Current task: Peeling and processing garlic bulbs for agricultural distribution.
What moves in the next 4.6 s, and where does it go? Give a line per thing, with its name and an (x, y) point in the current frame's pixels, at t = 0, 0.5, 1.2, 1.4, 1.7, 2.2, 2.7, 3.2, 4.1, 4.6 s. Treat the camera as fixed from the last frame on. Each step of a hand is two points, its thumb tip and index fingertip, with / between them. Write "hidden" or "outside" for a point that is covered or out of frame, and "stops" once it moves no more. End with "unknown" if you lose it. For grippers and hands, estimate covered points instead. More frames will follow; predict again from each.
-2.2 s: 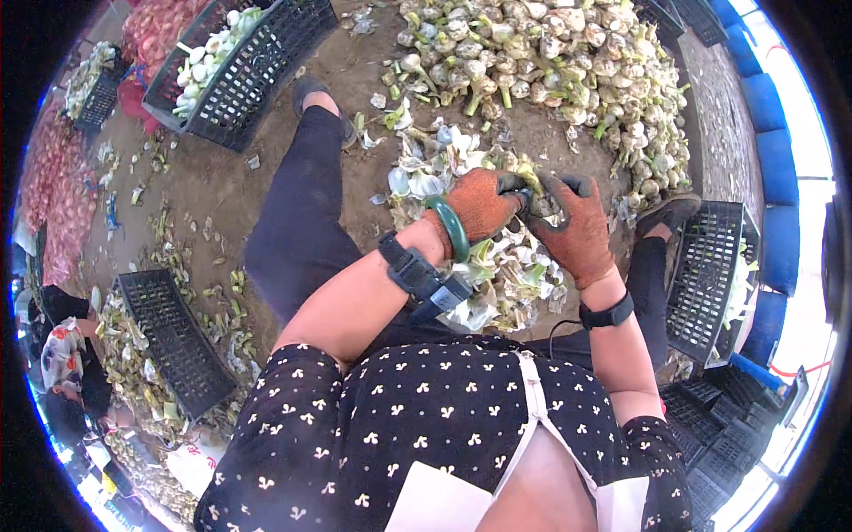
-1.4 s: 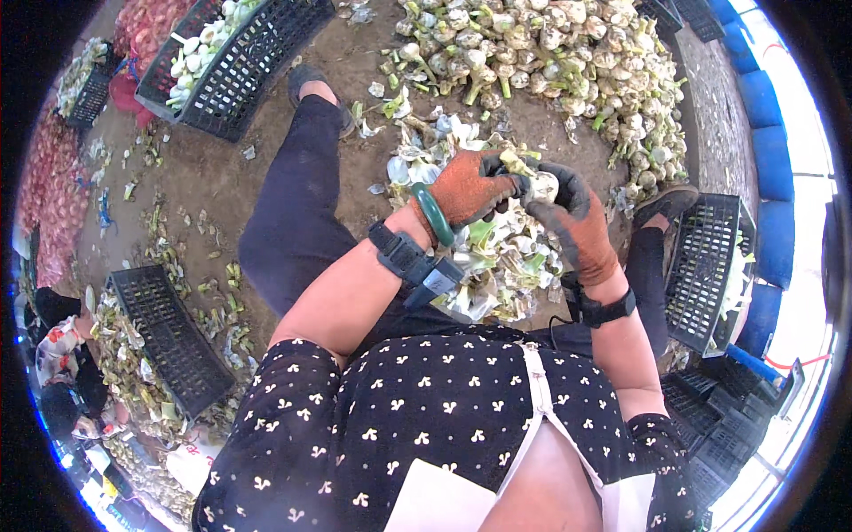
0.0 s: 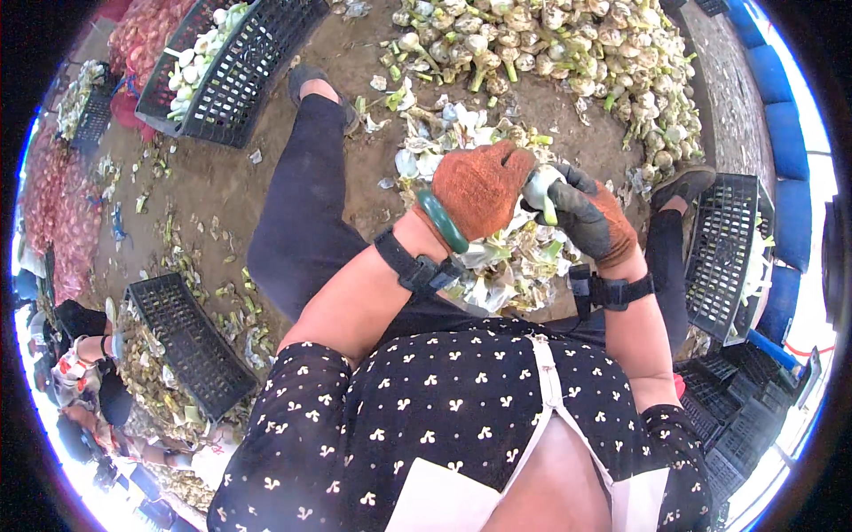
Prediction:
garlic bulb with stalk: (542, 188) (565, 150) hidden hidden hidden hidden hidden hidden hidden hidden
garlic bulb with stalk: hidden hidden (535, 144) (535, 145) (535, 146) (534, 148) (534, 151) (518, 132) (561, 156) (546, 198)
small knife: hidden (502, 180) (478, 210) hidden hidden hidden hidden hidden (521, 153) (535, 174)
left hand: (515, 184)/(526, 160) (490, 165)/(487, 160) (485, 168)/(488, 160) (474, 188)/(475, 180) (497, 189)/(500, 183) (510, 178)/(503, 182) (517, 150)/(508, 144) (501, 141)/(495, 133) (516, 161)/(510, 139) (508, 173)/(522, 144)
right hand: (556, 191)/(534, 178) (544, 178)/(537, 160) (539, 136)/(534, 147) (567, 138)/(557, 136) (568, 142)/(563, 129) (529, 170)/(533, 136) (536, 172)/(532, 136) (560, 141)/(532, 140) (572, 156)/(558, 136) (558, 203)/(538, 177)

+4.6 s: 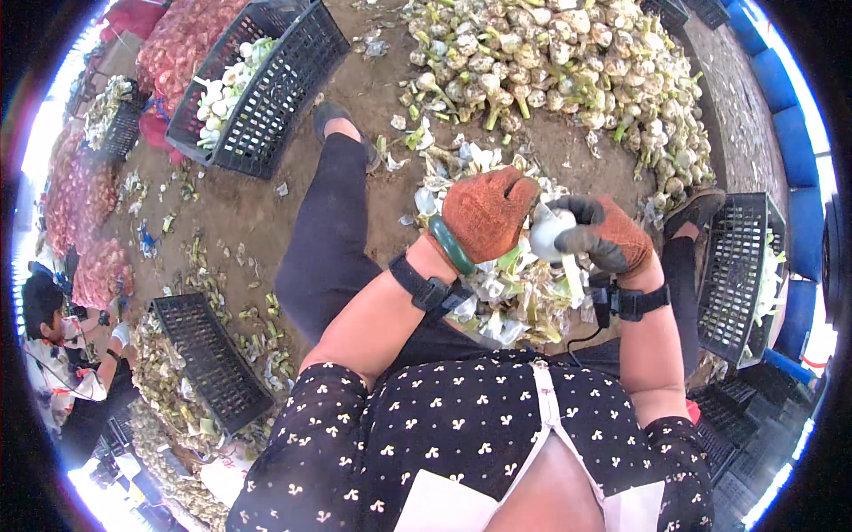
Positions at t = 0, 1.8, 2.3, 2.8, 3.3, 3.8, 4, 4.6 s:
small knife: (541, 213) (624, 251) (731, 295) (792, 329) (759, 332) (768, 313) (772, 304) (779, 284)
heap of garlic peels: (513, 266) (513, 266) (513, 266) (513, 266) (513, 266) (444, 241) (453, 211) (331, 337)
left hand: (516, 213)/(528, 185) (575, 211)/(582, 187) (410, 193)/(423, 201) (189, 246)/(207, 229) (205, 237)/(220, 227) (493, 215)/(502, 192) (534, 251)/(544, 230) (354, 405)/(359, 390)
right hand: (562, 241)/(545, 216) (639, 300)/(608, 285) (755, 353)/(757, 328) (786, 338)/(786, 316) (755, 332)/(757, 315) (718, 360)/(728, 348) (723, 386)/(731, 373) (755, 303)/(766, 283)

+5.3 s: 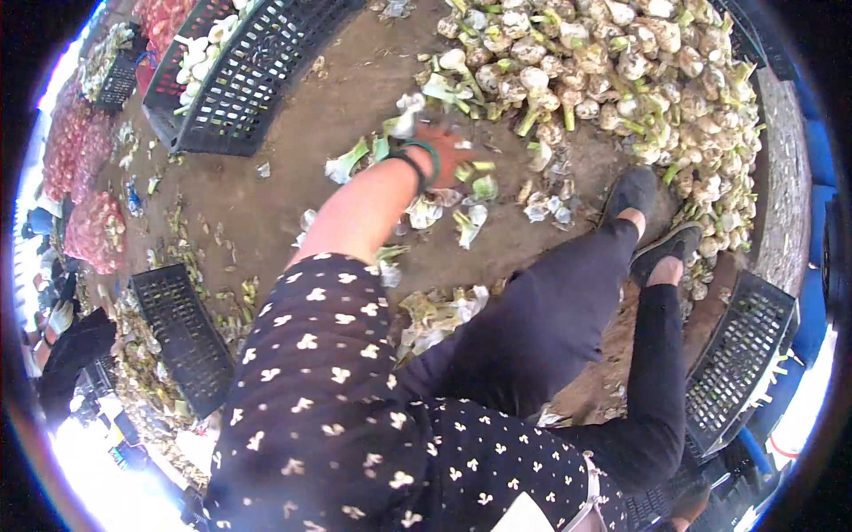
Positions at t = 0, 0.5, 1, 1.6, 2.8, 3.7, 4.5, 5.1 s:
small knife: (759, 394) (752, 396) (767, 398) (789, 401) (782, 441) (758, 382) hidden hidden
heap of garlic peels: (353, 329) (389, 328) (271, 383) (305, 372) (247, 423) stops
left hand: (445, 187)/(469, 157) (380, 354)/(384, 346) (433, 330)/(461, 328) (321, 341)/(323, 328) (128, 292)/(122, 228) (539, 333)/(543, 292) (528, 199)/(522, 186) (499, 8)/(491, 4)
right hand: (706, 475)/(705, 469) (728, 416)/(740, 401) (697, 468)/(702, 459) (772, 423)/(775, 397) (747, 461)/(764, 434) (711, 440)/(730, 405) (694, 312)/(705, 286) (589, 252)/(587, 215)

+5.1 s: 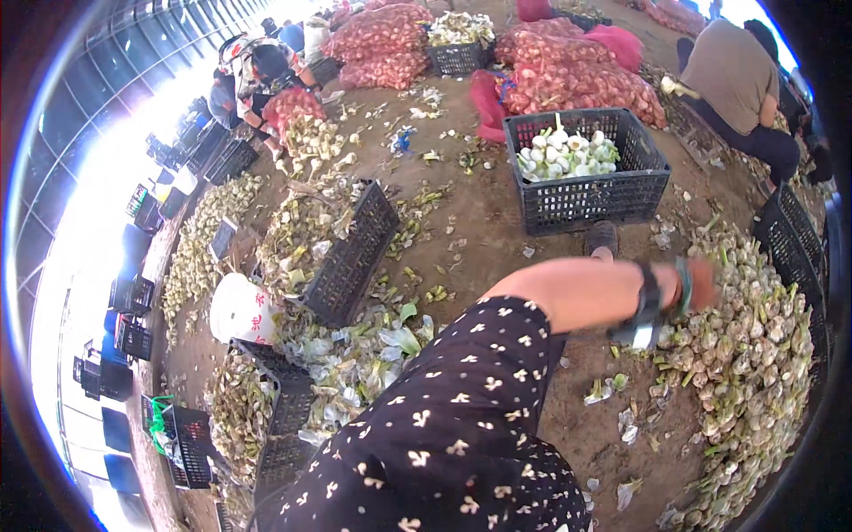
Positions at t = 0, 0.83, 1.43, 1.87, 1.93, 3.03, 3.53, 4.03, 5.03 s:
small knife: hidden (606, 407) (592, 381) (635, 385) (639, 390) (626, 349) (505, 295) (475, 256) (408, 302)
left hand: (703, 294)/(701, 289) (622, 408)/(628, 400) (586, 398)/(587, 394) (616, 404)/(618, 399) (616, 409)/(618, 403) (627, 363)/(625, 377) (528, 244)/(545, 256) (490, 202)/(518, 211) (415, 239)/(443, 257)
right hand: (664, 424)/(672, 410) (692, 514)/(704, 494) (722, 479)/(736, 460) (678, 465)/(691, 448) (676, 471)/(689, 454) outside outside outside (658, 516)/(665, 494)

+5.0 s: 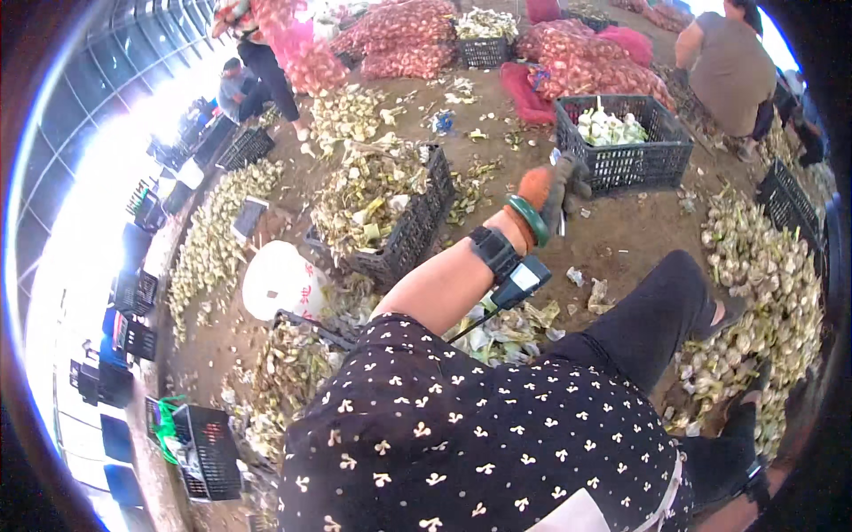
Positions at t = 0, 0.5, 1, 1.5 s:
small knife: (560, 217) (731, 269) (678, 307) hidden
left hand: (575, 156)/(588, 176) (716, 281)/(727, 276) (697, 281)/(697, 296) (678, 335)/(670, 337)
right hand: (763, 391)/(758, 379) (759, 396)/(756, 383) (790, 335)/(792, 338) (688, 377)/(691, 371)

